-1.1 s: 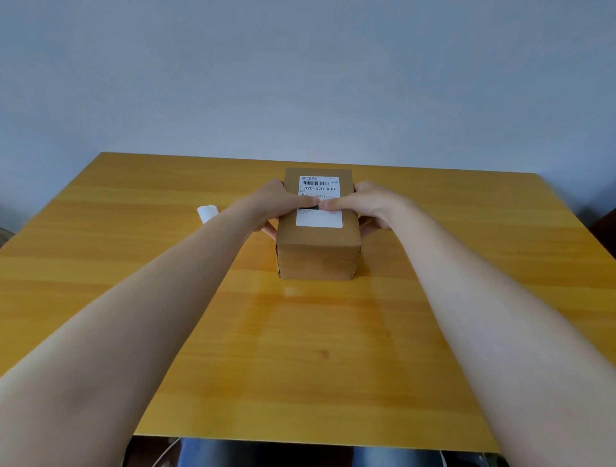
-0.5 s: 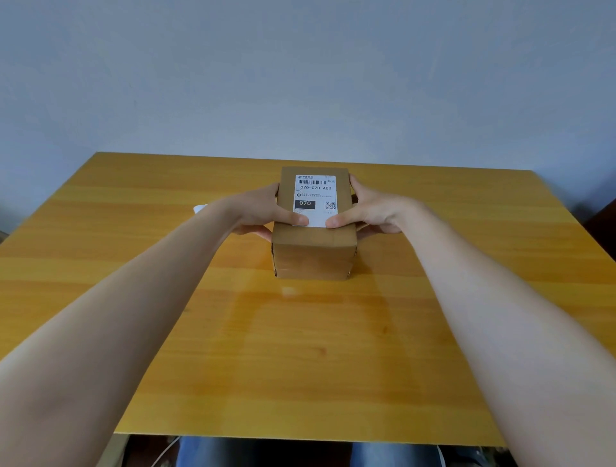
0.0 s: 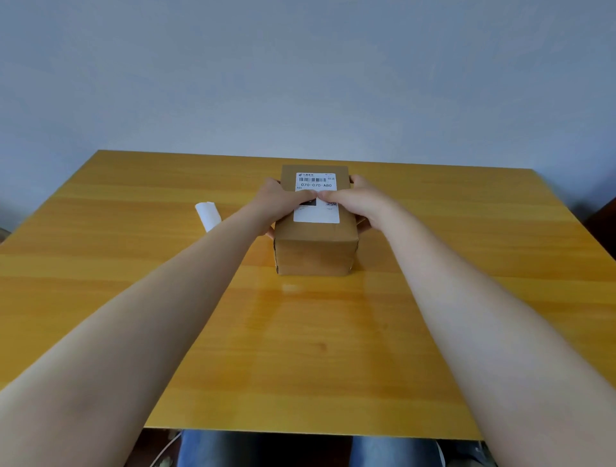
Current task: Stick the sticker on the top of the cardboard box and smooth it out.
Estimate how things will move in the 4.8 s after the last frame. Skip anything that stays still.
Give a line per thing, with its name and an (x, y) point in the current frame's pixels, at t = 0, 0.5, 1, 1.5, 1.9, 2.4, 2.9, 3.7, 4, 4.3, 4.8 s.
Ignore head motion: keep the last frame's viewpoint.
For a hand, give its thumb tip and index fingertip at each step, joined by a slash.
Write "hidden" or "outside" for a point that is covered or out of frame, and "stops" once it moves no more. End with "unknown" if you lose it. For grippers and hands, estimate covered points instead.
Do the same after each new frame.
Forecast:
left hand: (316, 190)/(296, 191) (320, 215)/(316, 199) (311, 232)/(314, 205) (316, 192)/(283, 198) (317, 183)/(294, 201) (307, 175)/(278, 187) (281, 170)/(276, 188) (309, 181)/(275, 188) (307, 168)/(276, 189) (293, 166)/(280, 187) (315, 197)/(286, 194)
right hand: (316, 193)/(329, 188) (318, 216)/(327, 196) (324, 238)/(329, 192) (314, 196)/(336, 186) (313, 183)/(339, 191) (322, 174)/(342, 193) (346, 169)/(350, 195) (317, 177)/(350, 184) (323, 167)/(342, 189) (337, 166)/(347, 184) (305, 200)/(339, 191)

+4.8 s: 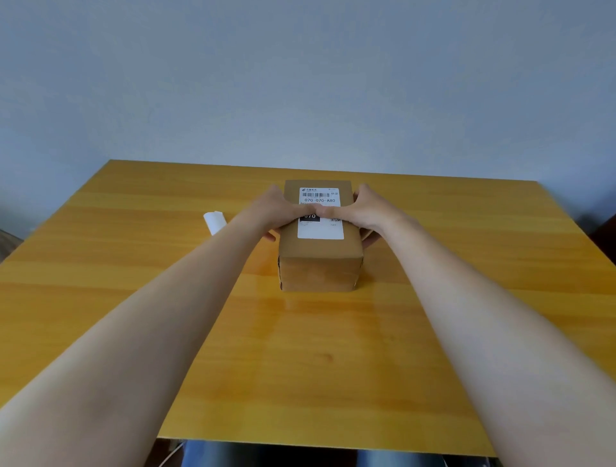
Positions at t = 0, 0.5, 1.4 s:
brown cardboard box: (321, 240) (321, 249) (333, 245)
left hand: (323, 208)/(293, 204) (316, 234)/(309, 223) (330, 243)/(313, 217)
right hand: (313, 211)/(346, 202) (322, 240)/(341, 213) (338, 229)/(349, 217)

